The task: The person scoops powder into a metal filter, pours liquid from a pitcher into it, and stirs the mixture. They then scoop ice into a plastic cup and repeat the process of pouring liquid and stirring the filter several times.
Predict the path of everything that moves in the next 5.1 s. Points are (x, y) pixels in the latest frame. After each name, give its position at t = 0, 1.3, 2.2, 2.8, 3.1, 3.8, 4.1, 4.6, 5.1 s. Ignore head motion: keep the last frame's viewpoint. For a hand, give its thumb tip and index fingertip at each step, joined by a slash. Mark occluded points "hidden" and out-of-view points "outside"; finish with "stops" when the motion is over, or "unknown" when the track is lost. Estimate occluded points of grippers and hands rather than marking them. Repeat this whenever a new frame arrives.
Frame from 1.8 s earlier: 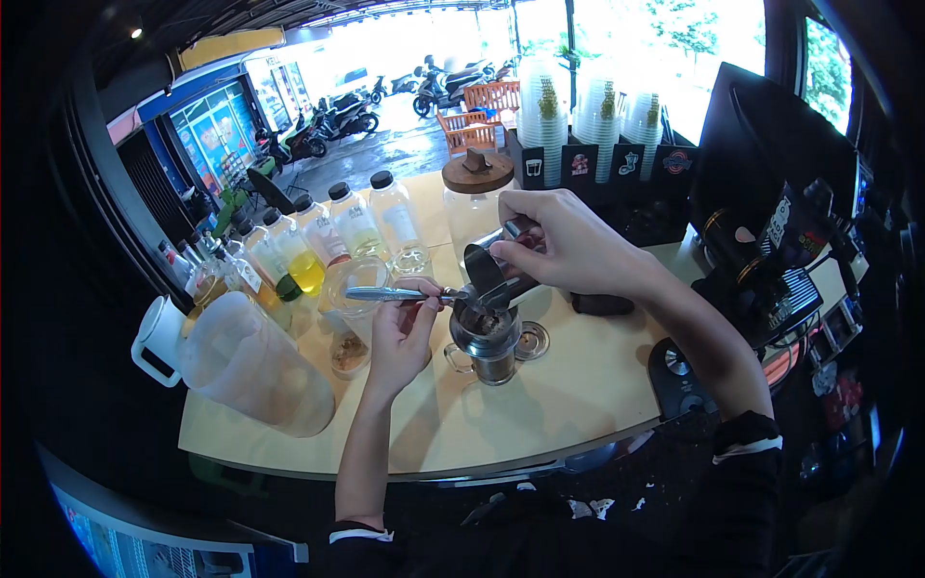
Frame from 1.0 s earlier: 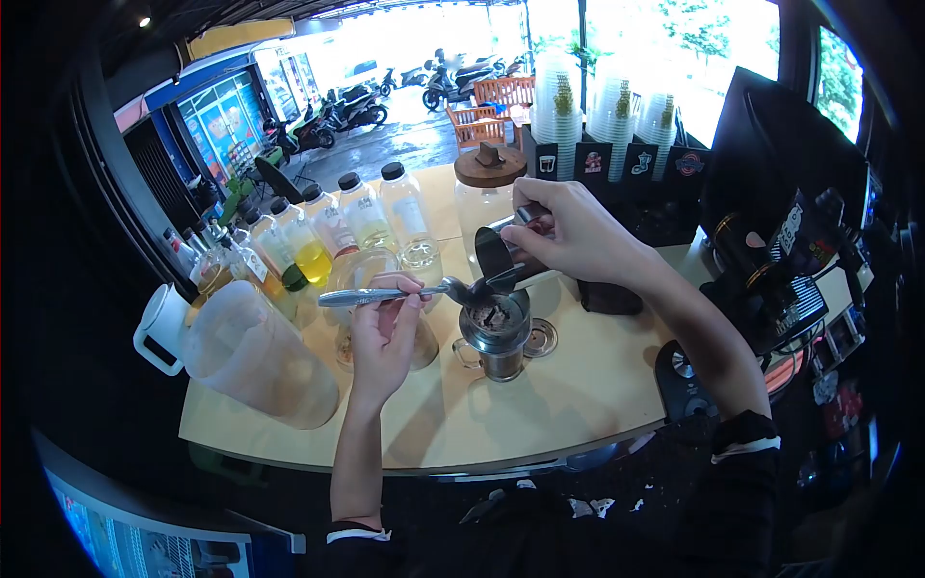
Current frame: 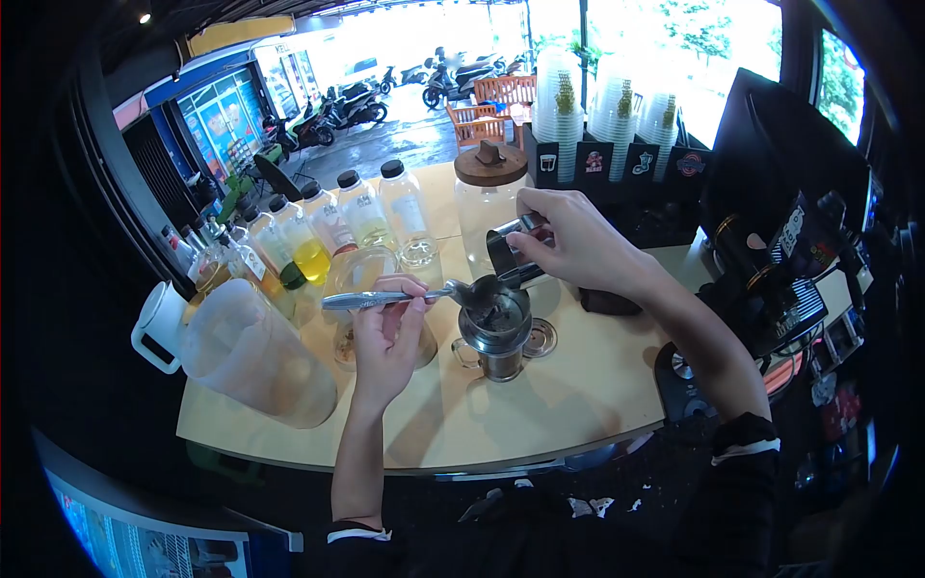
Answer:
stainless steel pitcher: (522, 250) (592, 321) hidden hidden (587, 330) stops
metal spoon: (400, 296) (461, 303) (526, 299) (519, 299) (532, 296) (516, 288) (529, 282) (531, 285) (612, 291)
metal coffee drip filter: (494, 319) (494, 319) (494, 319) (494, 300) (487, 296) (491, 302) (492, 303) (497, 300) (483, 291)
left hand: (420, 297)/(422, 286) (469, 296)/(475, 279) (499, 323)/(471, 255) (488, 335)/(480, 262) (486, 334)/(484, 263) (486, 337)/(490, 270) (488, 335)/(491, 270) (493, 336)/(497, 270) (488, 321)/(476, 247)
right hand: (513, 234)/(536, 222) (623, 303)/(625, 315) (545, 317)/(534, 294) (559, 307)/(547, 301) (569, 283)/(549, 287) (536, 254)/(524, 261) (543, 249)/(533, 260) (551, 255)/(538, 265) (667, 288)/(652, 283)

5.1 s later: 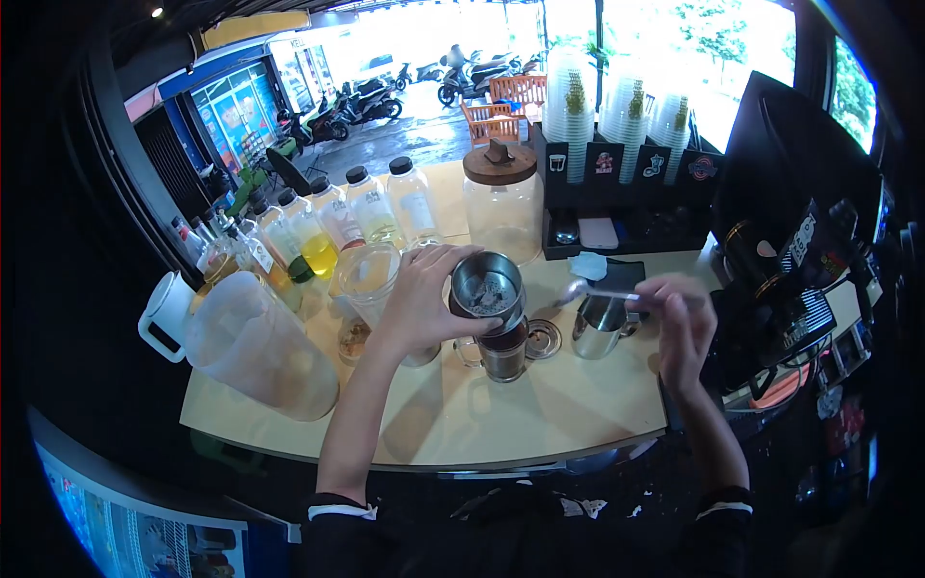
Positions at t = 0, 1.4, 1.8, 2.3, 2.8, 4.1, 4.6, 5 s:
metal spoon: (614, 295) (564, 369) stops
metal coffee drip filter: (486, 290) (499, 320) stops
clear plastic jar: (373, 289) (373, 289) (373, 289) (397, 314) (404, 324) (400, 313) (404, 317) (410, 325)
white plastic spoon: hidden hidden hidden hidden hidden (404, 290) (419, 284) (438, 267)
left hand: (489, 321)/(480, 246) (484, 337)/(464, 252) (390, 323)/(332, 290) (424, 349)/(379, 303) (427, 354)/(379, 304) (426, 354)/(381, 309) (427, 357)/(379, 312) (435, 371)/(391, 318)
right hand: (671, 294)/(656, 288) (580, 370)/(580, 351) (410, 275)/(407, 265) (384, 314)/(387, 304) (385, 316)/(391, 306) (409, 261)/(419, 277) (459, 241)/(454, 256) (496, 227)/(485, 239)

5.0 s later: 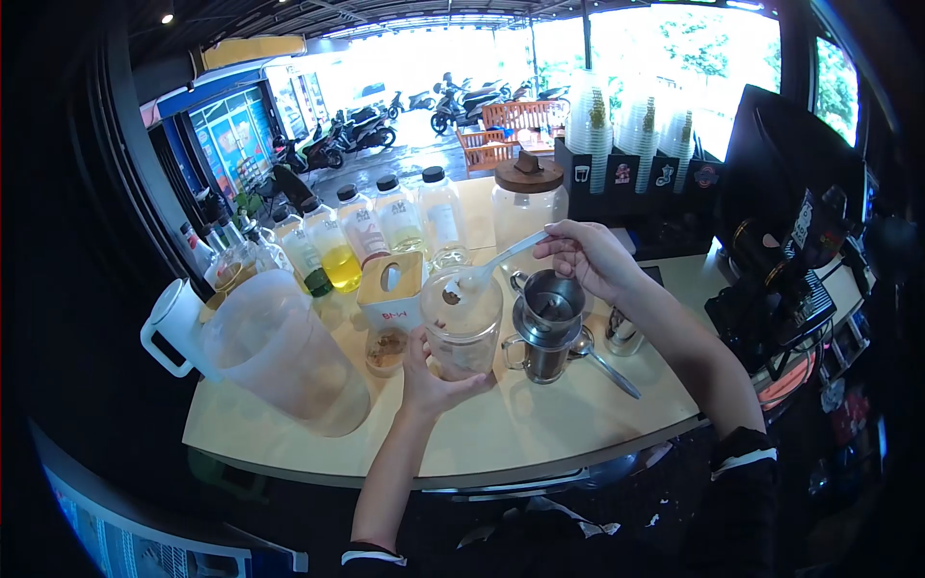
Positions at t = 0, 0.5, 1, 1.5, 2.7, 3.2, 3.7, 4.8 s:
white plastic spoon: (496, 262) (598, 253) (610, 266) (606, 283) (444, 291) hidden hidden (484, 275)
right hand: (552, 222)/(542, 234) (644, 228)/(630, 242) (651, 250)/(638, 257) (656, 263)/(641, 267) (444, 280)/(453, 272) (436, 310)/(461, 300) (456, 313)/(468, 311) (499, 236)/(511, 259)

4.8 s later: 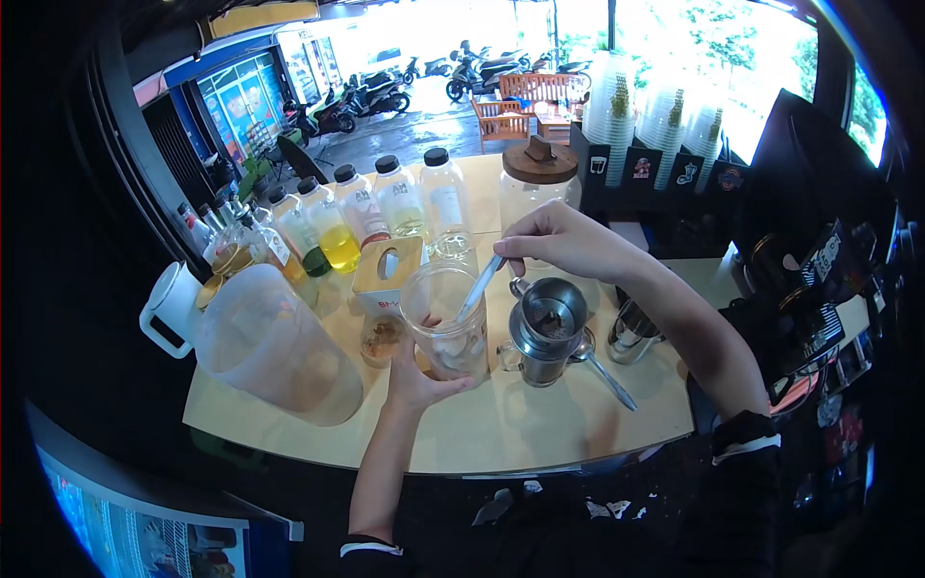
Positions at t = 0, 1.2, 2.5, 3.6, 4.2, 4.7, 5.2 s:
stainless steel pitcher: (633, 332) (633, 332) (633, 332) (630, 274) (593, 265) (590, 266) (589, 252)
clear plastic jar: (447, 322) (430, 306) (436, 295) stops
white plastic spoon: (478, 288) (610, 260) hidden hidden hidden hidden hidden
left hand: (472, 379)/(429, 314) (467, 363)/(419, 311) (540, 350)/(499, 291) (546, 356)/(511, 295) stops
right hand: (497, 245)/(509, 269) (664, 233)/(654, 258) (655, 261)/(653, 248) (664, 251)/(671, 251) (607, 251)/(623, 235) (602, 260)/(616, 240) (603, 243)/(616, 220)

